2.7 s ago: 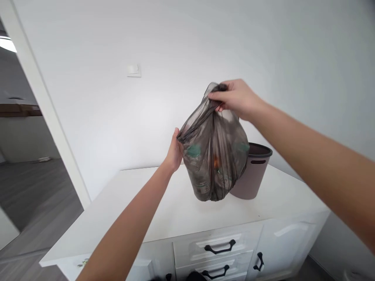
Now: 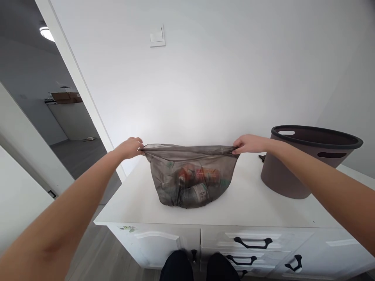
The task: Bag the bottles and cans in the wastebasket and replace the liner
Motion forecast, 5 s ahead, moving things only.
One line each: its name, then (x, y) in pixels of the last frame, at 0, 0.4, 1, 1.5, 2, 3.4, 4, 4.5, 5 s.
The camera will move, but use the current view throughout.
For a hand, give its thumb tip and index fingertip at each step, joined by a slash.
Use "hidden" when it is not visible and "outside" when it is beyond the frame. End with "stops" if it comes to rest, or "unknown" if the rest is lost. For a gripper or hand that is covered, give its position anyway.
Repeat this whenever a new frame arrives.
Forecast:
translucent black trash bag of bottles and cans: (192, 175) (186, 171) (190, 189) (179, 201) (186, 200) (189, 203) (188, 209) (188, 212) (190, 214)
left hand: (146, 149)/(141, 149) (130, 140)/(135, 141) (153, 140)/(148, 149) (173, 156)/(168, 142) (172, 157)/(171, 167) (180, 164)/(177, 173) (190, 175)/(186, 176) (192, 184)/(192, 182) (199, 183)/(196, 183)
right hand: (233, 156)/(240, 156) (237, 143)/(241, 144) (213, 153)/(212, 149) (168, 163)/(175, 169) (195, 152)/(192, 153) (214, 164)/(211, 169) (196, 174)/(203, 177) (187, 179)/(187, 179) (193, 183)/(192, 182)

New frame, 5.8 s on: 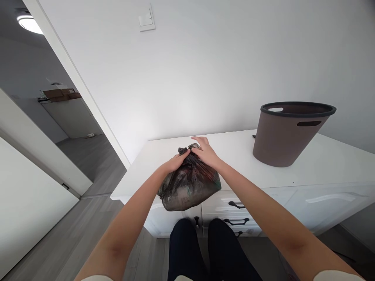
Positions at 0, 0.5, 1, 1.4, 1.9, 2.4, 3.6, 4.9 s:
translucent black trash bag of bottles and cans: (189, 182) (187, 180) (184, 181) (184, 181) (186, 183) (187, 185) (182, 179) (192, 170)
left hand: (191, 152)/(193, 158) (187, 148)/(189, 155) (186, 153)/(184, 157) (185, 145)/(187, 150) (187, 150)/(188, 148) (183, 151)/(186, 149) (169, 158)/(171, 157) (196, 135)/(194, 141)
right hand: (193, 149)/(190, 140) (191, 147)/(192, 147) (178, 156)/(177, 158) (185, 158)/(183, 150) (188, 156)/(182, 154) (185, 150)/(186, 148) (201, 151)/(202, 148) (248, 118)/(251, 102)

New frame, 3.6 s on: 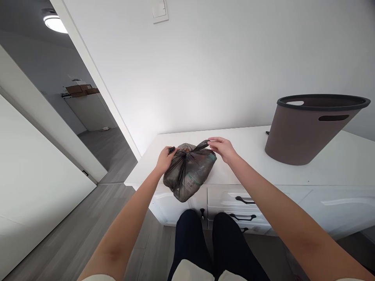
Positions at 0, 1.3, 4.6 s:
translucent black trash bag of bottles and cans: (189, 170) (201, 161) (304, 152)
empty black bin liner: (267, 133) hidden (230, 131)
left hand: (177, 148)/(179, 149) (204, 127)/(202, 132) (220, 143)/(218, 138)
right hand: (208, 144)/(210, 141) (261, 109)/(266, 93) unknown

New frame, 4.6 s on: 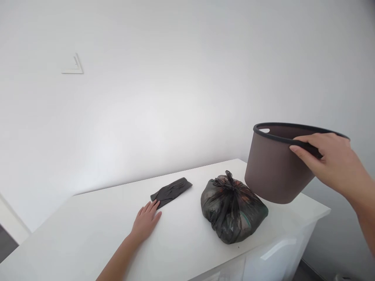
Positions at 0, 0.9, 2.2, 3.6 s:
mauve wastebasket with dark rim: hidden (122, 230) (131, 220) (131, 220)
empty black bin liner: (172, 191) outside outside outside
left hand: (160, 211)/(161, 201) outside unknown

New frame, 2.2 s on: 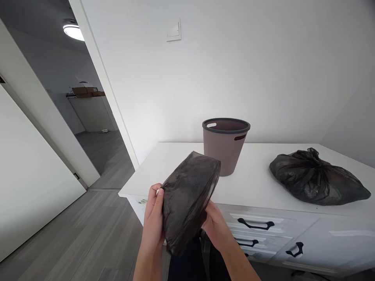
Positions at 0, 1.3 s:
empty black bin liner: (189, 199) (235, 237)
left hand: (163, 189)/(167, 193) (170, 209)/(167, 198)
right hand: (203, 198)/(195, 192) (292, 220)/(283, 223)

